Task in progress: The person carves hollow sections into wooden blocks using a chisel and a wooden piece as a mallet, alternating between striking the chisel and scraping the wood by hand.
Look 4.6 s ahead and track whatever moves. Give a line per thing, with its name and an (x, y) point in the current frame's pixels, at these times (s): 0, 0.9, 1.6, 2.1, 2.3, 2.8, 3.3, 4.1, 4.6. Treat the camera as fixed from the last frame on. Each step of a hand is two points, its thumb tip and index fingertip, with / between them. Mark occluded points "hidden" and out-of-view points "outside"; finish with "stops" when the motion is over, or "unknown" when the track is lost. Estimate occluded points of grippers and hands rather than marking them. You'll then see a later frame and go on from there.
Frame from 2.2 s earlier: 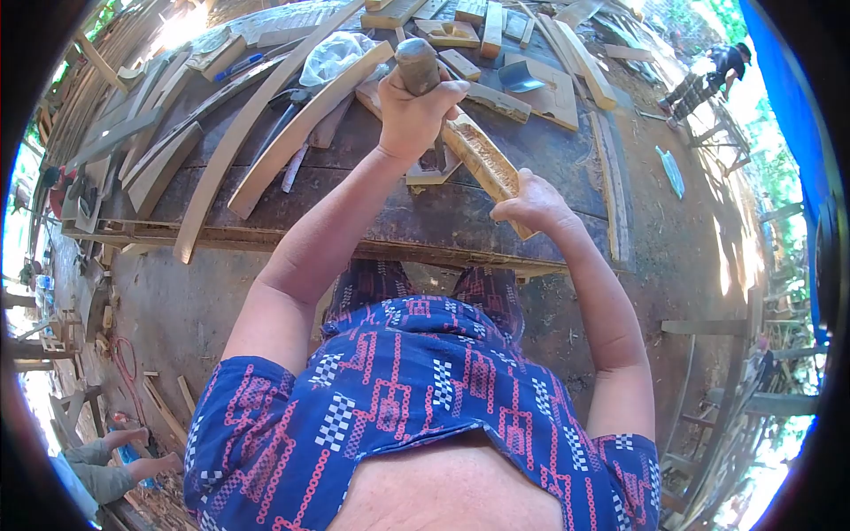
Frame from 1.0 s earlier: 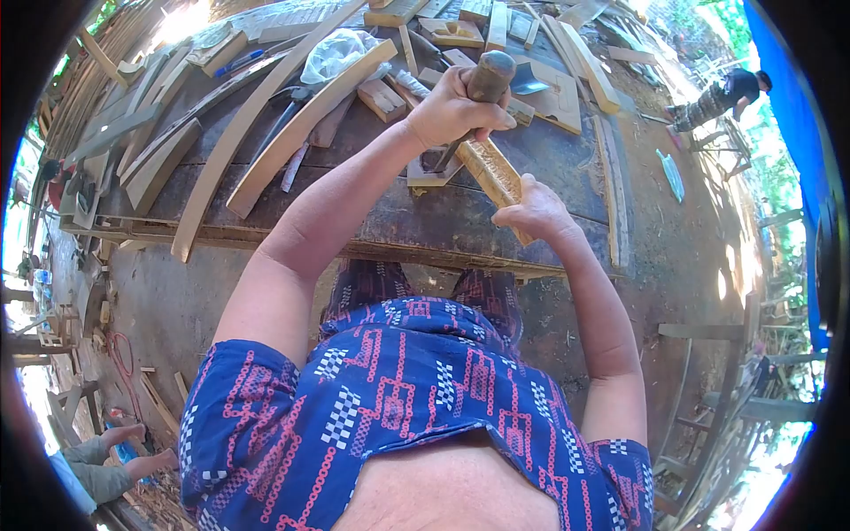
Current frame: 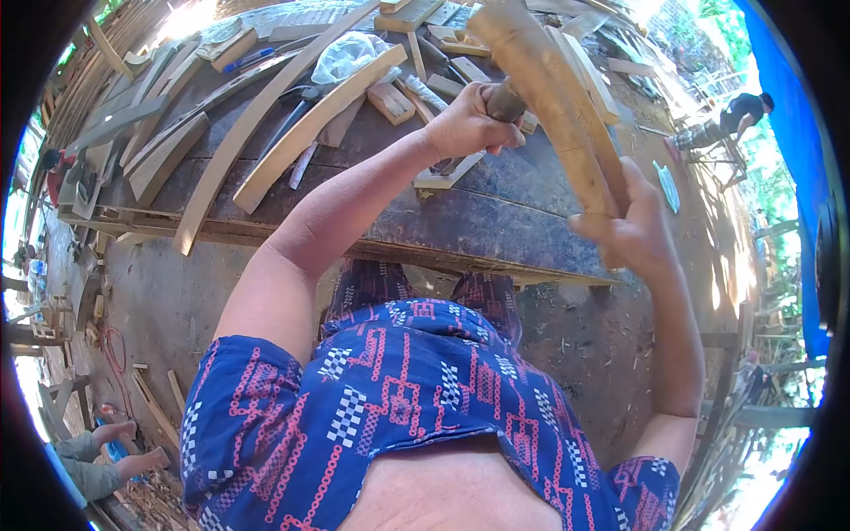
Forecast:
wooden-handled chisel: (502, 105) (500, 105) (498, 110) (509, 171) (526, 228) (474, 223) (389, 80) stops
worn wooden bar mallet: (558, 106) (716, 136) (564, 121) (472, 133) (489, 156) (478, 160) (474, 160) (474, 161) hidden
small wooden block with square hollow: (444, 171) (444, 171) (444, 171) (444, 171) (439, 163) (427, 154) (448, 159) stops
left hand: (523, 139)/(512, 133) (520, 141)/(509, 133) (514, 144)/(503, 137) (523, 198)/(522, 177) (525, 242)/(528, 220) (484, 229)/(482, 206) (436, 73)/(425, 82) stops
right hand: (589, 210)/(605, 167) (632, 201)/(651, 166) (553, 190)/(568, 172) (501, 219)/(521, 196) (500, 220)/(516, 198) (494, 216)/(517, 193) stops

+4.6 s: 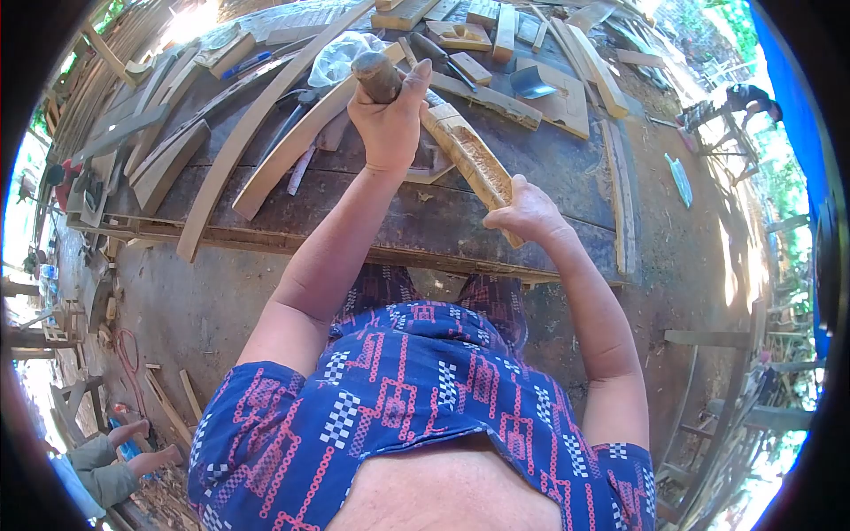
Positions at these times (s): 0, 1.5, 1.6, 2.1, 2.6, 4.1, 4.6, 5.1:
wooden-handled chisel: (380, 82) (426, 81) (434, 80) (442, 84) (438, 77) (394, 65) (407, 72) (459, 84)
worn wooden bar mallet: hidden (643, 73) (700, 83) (507, 90) (539, 76) (480, 169) (482, 170) (682, 87)
left hand: (427, 70)/(412, 87) (461, 86)/(444, 75) (464, 87)/(448, 76) (474, 87)/(456, 77) (470, 91)/(455, 76) (436, 70)/(424, 71) (446, 81)/(434, 83) (484, 101)/(472, 92)

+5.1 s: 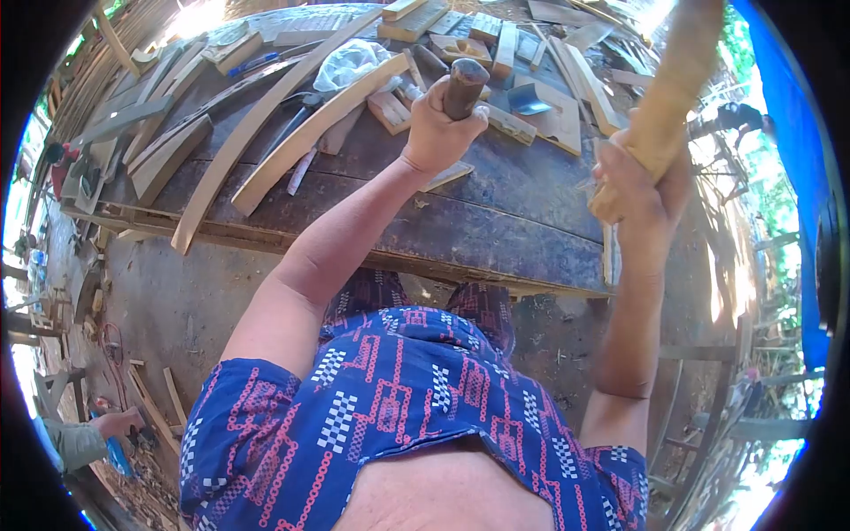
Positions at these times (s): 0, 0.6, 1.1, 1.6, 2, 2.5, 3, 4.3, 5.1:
wooden-handled chisel: (461, 96) (453, 101) (430, 89) (436, 103) (426, 88) (483, 119) (350, 124) (462, 157) (466, 79)
worn wooden bar mallet: (668, 104) (518, 116) (522, 186) (525, 188) (526, 189) (522, 184) (535, 195) stops
small wooden block with square hollow: (448, 174) (448, 174) (448, 174) (448, 174) (456, 169) (474, 182) (427, 168) (451, 196) (448, 182)
left hand: (483, 113)/(472, 105) (482, 114)/(477, 97) (461, 106)/(448, 105) (477, 117)/(461, 119) (459, 104)/(448, 104) (506, 149)/(494, 142) (347, 82)/(334, 82) (447, 171)/(457, 154) (511, 70)/(495, 67)
right hand: (579, 158)/(603, 135) (550, 203)/(569, 171) (536, 229)/(559, 209) (514, 189)/(541, 178) (513, 188)/(542, 178) (512, 187)/(539, 175) (438, 197)/(447, 171) (454, 205)/(486, 176) (455, 205)/(473, 191)

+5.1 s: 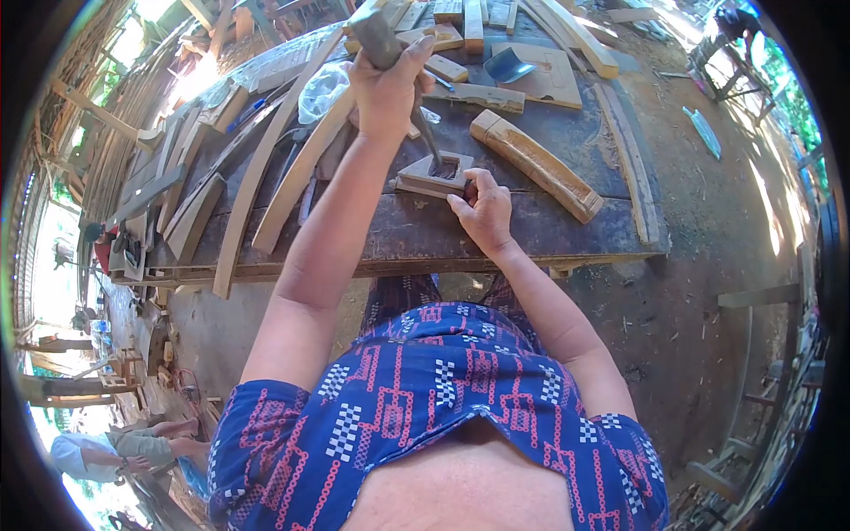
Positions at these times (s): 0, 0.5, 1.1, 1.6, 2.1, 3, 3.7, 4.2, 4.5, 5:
wooden-handled chisel: (396, 77) (403, 91) (411, 87) (440, 79) (447, 75) (463, 75) (477, 79) (478, 113) (525, 215) (389, 72)
worn wooden bar mallet: (537, 163) (537, 163) (537, 163) (533, 160) (584, 86) (633, 42) (578, 90) (517, 213) (508, 210) (508, 209)
small wooden block with square hollow: (437, 177) (442, 175) (442, 176) (412, 189) (412, 189) (412, 189) (412, 189) (412, 189) (419, 169) (426, 175)
left hand: (435, 50)/(421, 53) (434, 70)/(421, 78) (447, 73)/(432, 84) (475, 81)/(457, 81) (480, 80)/(463, 79) (493, 82)/(473, 77) (507, 96)/(489, 85) (509, 133)/(497, 120) (526, 220)/(530, 197) (424, 61)/(413, 70)
right hand: (454, 196)/(467, 177) (454, 197)/(468, 176) (453, 200)/(466, 178) (553, 202)/(572, 159) (577, 153)/(589, 138) (594, 111)/(609, 72) (575, 183)/(584, 147) (520, 259)/(543, 237) (514, 259)/(538, 234) unknown

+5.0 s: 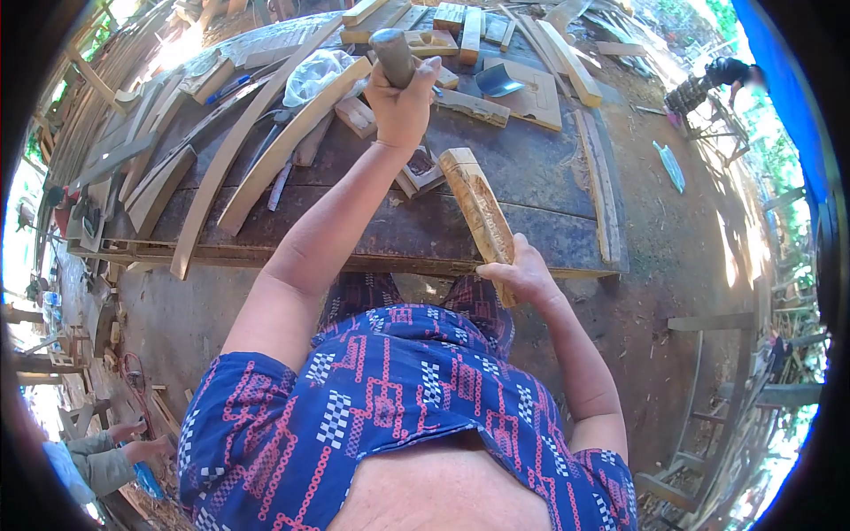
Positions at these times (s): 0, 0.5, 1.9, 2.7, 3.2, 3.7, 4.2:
wooden-handled chisel: (397, 66) (418, 82) (449, 79) (436, 96) (496, 194) (385, 69) (394, 65)
worn wooden bar mallet: (482, 217) (482, 217) (557, 82) (483, 189) (486, 203) (479, 189) (478, 186)
small wooden block with square hollow: (418, 173) (420, 174) (420, 174) (413, 164) (408, 151) (396, 156) (396, 156)
left hand: (434, 62)/(421, 68) (455, 82)/(435, 85) (480, 91)/(463, 81) (455, 130)/(456, 116) (480, 204)/(497, 189) (418, 62)/(411, 64) (429, 66)/(422, 68)

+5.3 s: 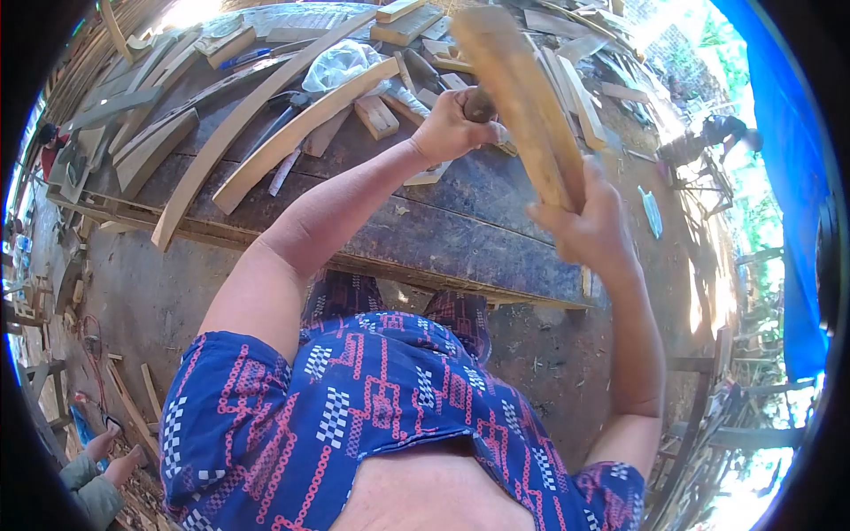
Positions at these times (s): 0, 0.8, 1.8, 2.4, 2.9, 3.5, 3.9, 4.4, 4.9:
wooden-handled chisel: (475, 106) (484, 101) (483, 94) (472, 89) (486, 109) (492, 150) (473, 146) (478, 201) (508, 177)
worn wooden bar mallet: (527, 117) (554, 145) (517, 215) stops
small wooden block with square hollow: (426, 173) (426, 173) (452, 178) (464, 172) (451, 173) (430, 157) (427, 159) (425, 160) (426, 166)
left hand: (502, 130)/(499, 120) (507, 137)/(503, 124) (505, 120)/(497, 114) (500, 111)/(489, 106) (511, 134)/(503, 126) (429, 182)/(410, 131) (424, 190)/(406, 146) (421, 191)/(405, 148) (426, 201)/(406, 161)
right hand: (571, 183)/(596, 158) (545, 233)/(563, 205) (516, 250)/(541, 241) (517, 253)/(542, 241) (563, 184)/(591, 148) (511, 152)/(515, 130) (507, 154)/(499, 137) (505, 240)/(498, 205) (543, 205)/(539, 175)

